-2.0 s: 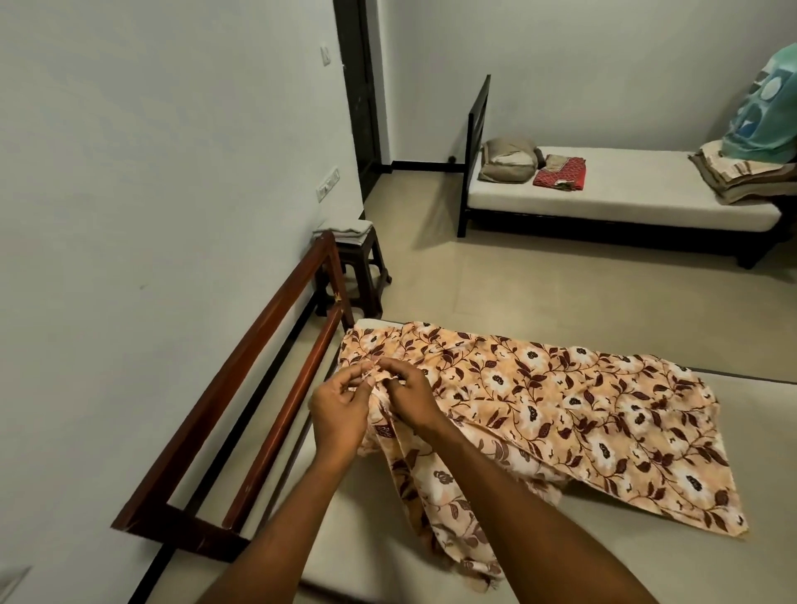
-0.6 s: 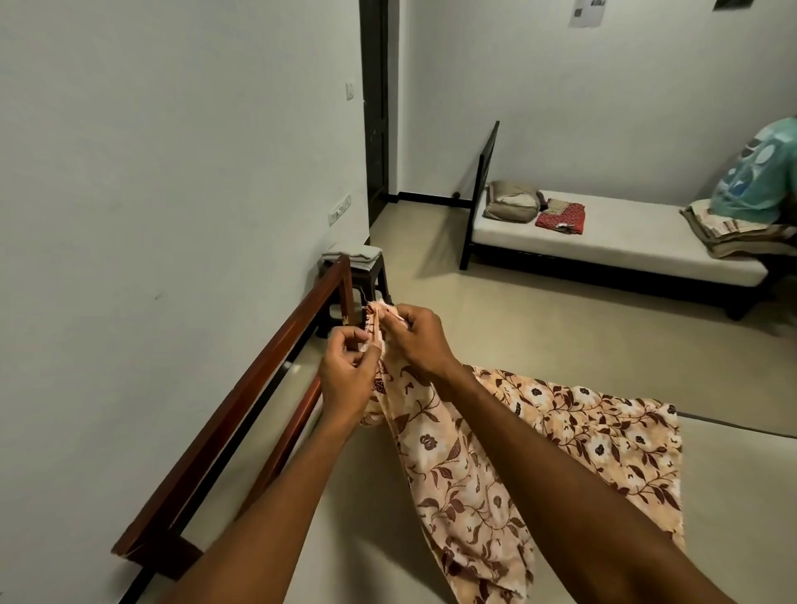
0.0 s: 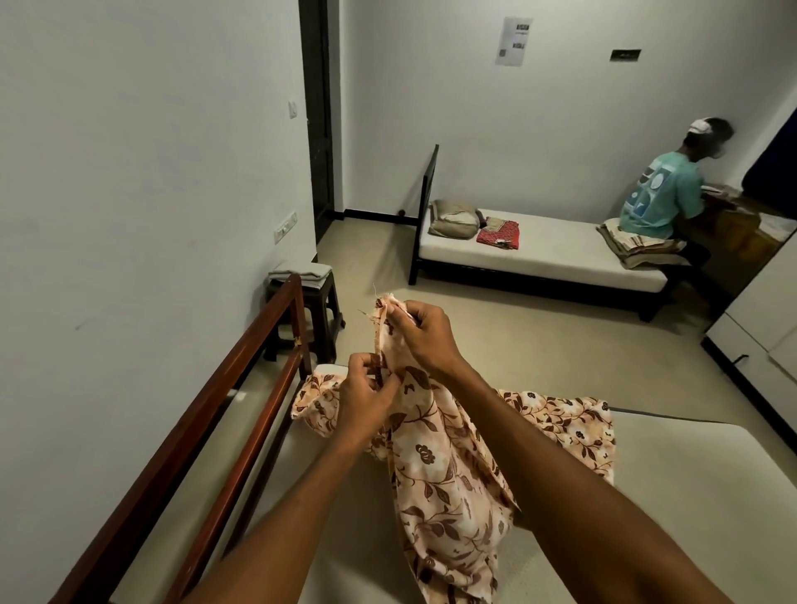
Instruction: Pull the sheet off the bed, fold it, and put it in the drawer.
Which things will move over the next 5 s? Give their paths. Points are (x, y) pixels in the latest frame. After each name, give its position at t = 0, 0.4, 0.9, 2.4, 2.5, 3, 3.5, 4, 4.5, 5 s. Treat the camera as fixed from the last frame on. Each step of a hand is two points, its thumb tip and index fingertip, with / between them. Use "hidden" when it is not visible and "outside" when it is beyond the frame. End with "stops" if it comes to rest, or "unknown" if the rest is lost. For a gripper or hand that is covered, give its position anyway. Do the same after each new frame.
peach floral bed sheet: (448, 455) (445, 450) (456, 431) (462, 429) (466, 432) (481, 435) (490, 437) (499, 437) (509, 434) (487, 430)
left hand: (401, 372)/(386, 363) (419, 394)/(413, 397) (421, 369)/(426, 380) (462, 474)/(456, 461) (465, 486)/(462, 482) (496, 516)/(485, 518) (501, 520)/(494, 516) (483, 507)/(475, 505) (467, 504)/(460, 496) (371, 418)/(373, 409)
right hand: (391, 306)/(389, 328) (401, 296)/(393, 319) (448, 257)/(436, 269) (506, 292)/(491, 300) (512, 302)/(498, 309) (564, 324)/(546, 328) (583, 319)/(563, 319) (598, 315)/(581, 316) (617, 319)/(599, 320) (609, 344)/(594, 349)

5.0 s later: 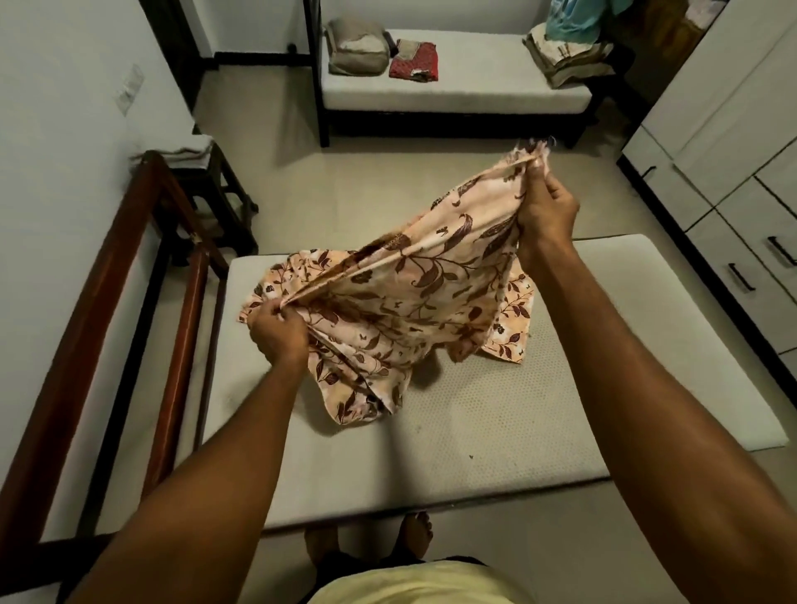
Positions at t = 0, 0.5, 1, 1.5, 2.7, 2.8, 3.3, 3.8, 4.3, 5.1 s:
peach floral bed sheet: (405, 293) (360, 191) (421, 241) (435, 329) (427, 320) (430, 321) (438, 315) (441, 308) (456, 306) (451, 298)
left hand: (279, 307)/(280, 297) (101, 62)/(119, 74) (272, 169)/(269, 183) (319, 336)/(322, 327) (317, 348)/(318, 336) (322, 365)/(328, 355) (419, 386)/(420, 380) (432, 361)/(414, 346) (378, 349)/(373, 346) (395, 362)/(374, 349)
right hand: (526, 167)/(509, 177) (556, 119)/(540, 117) (629, 150)/(607, 156) (633, 213)/(612, 230) (652, 219)/(630, 244) (647, 207)/(618, 230) (589, 166)/(565, 187) (593, 150)/(569, 164) (615, 148)/(589, 159) (614, 132)/(589, 139)

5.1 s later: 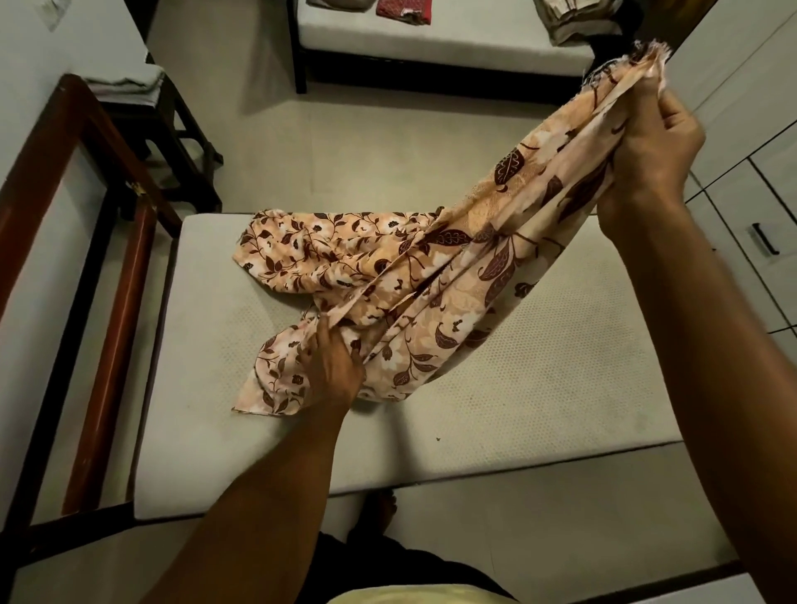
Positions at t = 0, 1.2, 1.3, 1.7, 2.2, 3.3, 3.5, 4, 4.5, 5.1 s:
peach floral bed sheet: (423, 280) (428, 306) (428, 308) (422, 317) (380, 332) (368, 330) (360, 322) (362, 311) (368, 283) (427, 253)
left hand: (360, 346)/(337, 330) (312, 375)/(313, 373) (296, 368)/(298, 362) (263, 353)/(266, 342) (317, 329)/(324, 328) (333, 292)/(342, 274) (325, 290)/(331, 275) (272, 273)/(275, 256) (254, 285)/(255, 272) (222, 335)/(227, 331)
right hand: (642, 80)/(608, 89) (649, 157)/(627, 164) (648, 162)/(624, 172) (640, 179)/(616, 189) (459, 249)/(453, 253) (346, 273)/(366, 287) (344, 252)/(369, 267) (377, 205)/(395, 226) (408, 132)/(425, 162) (577, 56)/(582, 73)

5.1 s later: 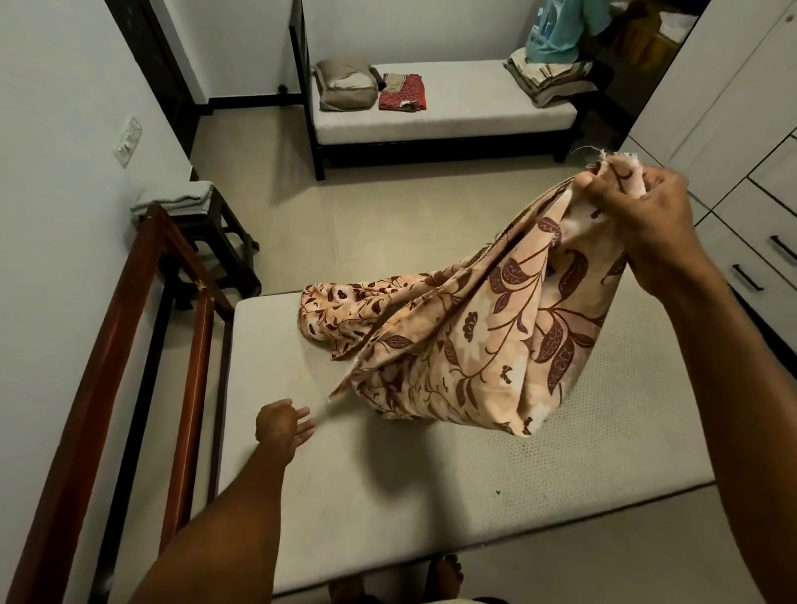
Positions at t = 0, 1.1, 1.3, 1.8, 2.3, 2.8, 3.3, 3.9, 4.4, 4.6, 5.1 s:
peach floral bed sheet: (486, 324) (477, 319) (486, 319) (451, 309) (478, 18) outside outside outside outside outside (487, 157)
left hand: (296, 409)/(298, 404) (461, 373)/(445, 363) (416, 361)/(414, 355) (292, 240)/(294, 228) unknown
right hand: (581, 175)/(587, 185) (557, 183)/(562, 197) (581, 186)/(584, 201) (570, 149)/(564, 165) outside unknown

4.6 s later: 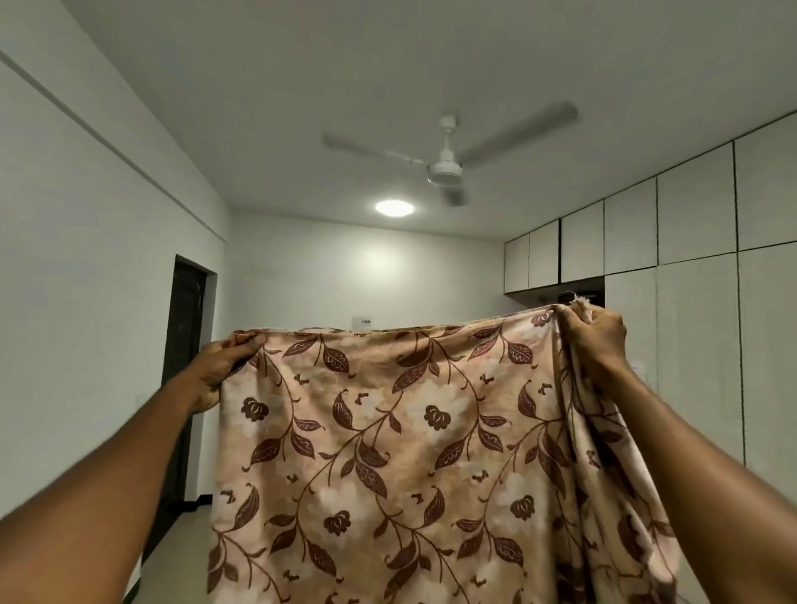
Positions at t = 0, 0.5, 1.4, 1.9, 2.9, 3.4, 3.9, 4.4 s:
peach floral bed sheet: (430, 463) outside outside outside outside outside outside outside
left hand: (267, 348)/(267, 353) (296, 486)/(291, 493) outside outside outside outside outside outside
right hand: (559, 311)/(560, 327) (488, 457)/(501, 460) outside outside outside outside outside outside

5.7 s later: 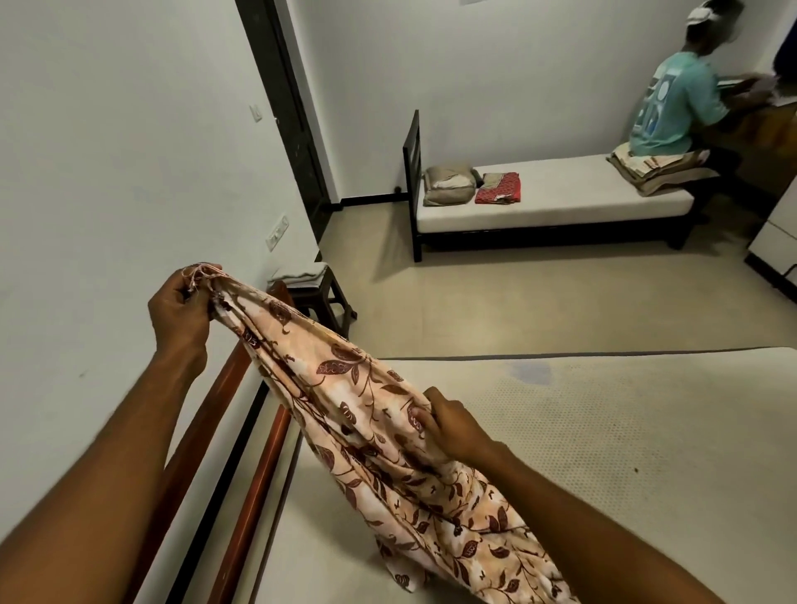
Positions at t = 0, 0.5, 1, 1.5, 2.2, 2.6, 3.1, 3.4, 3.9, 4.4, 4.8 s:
peach floral bed sheet: (392, 448) (379, 456) (379, 462) (368, 466) (368, 487) (369, 491) (370, 492) (370, 493) (370, 470) (400, 412) (391, 304)
left hand: (208, 289)/(216, 269) (187, 302)/(195, 283) (180, 317)/(185, 299) (183, 322)/(188, 305) (195, 327)/(205, 312) (197, 327)/(207, 313) (202, 329)/(213, 315) (203, 330)/(216, 315) (203, 319)/(212, 305) (197, 272)/(199, 259) (168, 150)/(172, 147)
right hand: (413, 411)/(422, 409) (440, 462)/(442, 458) (433, 451)/(430, 435) (423, 470)/(416, 448) (410, 510)/(394, 486) (412, 517)/(393, 500) (413, 522)/(392, 486) (413, 526)/(393, 506) (431, 503)/(438, 495) (485, 331)/(482, 322) (528, 182)/(541, 175)

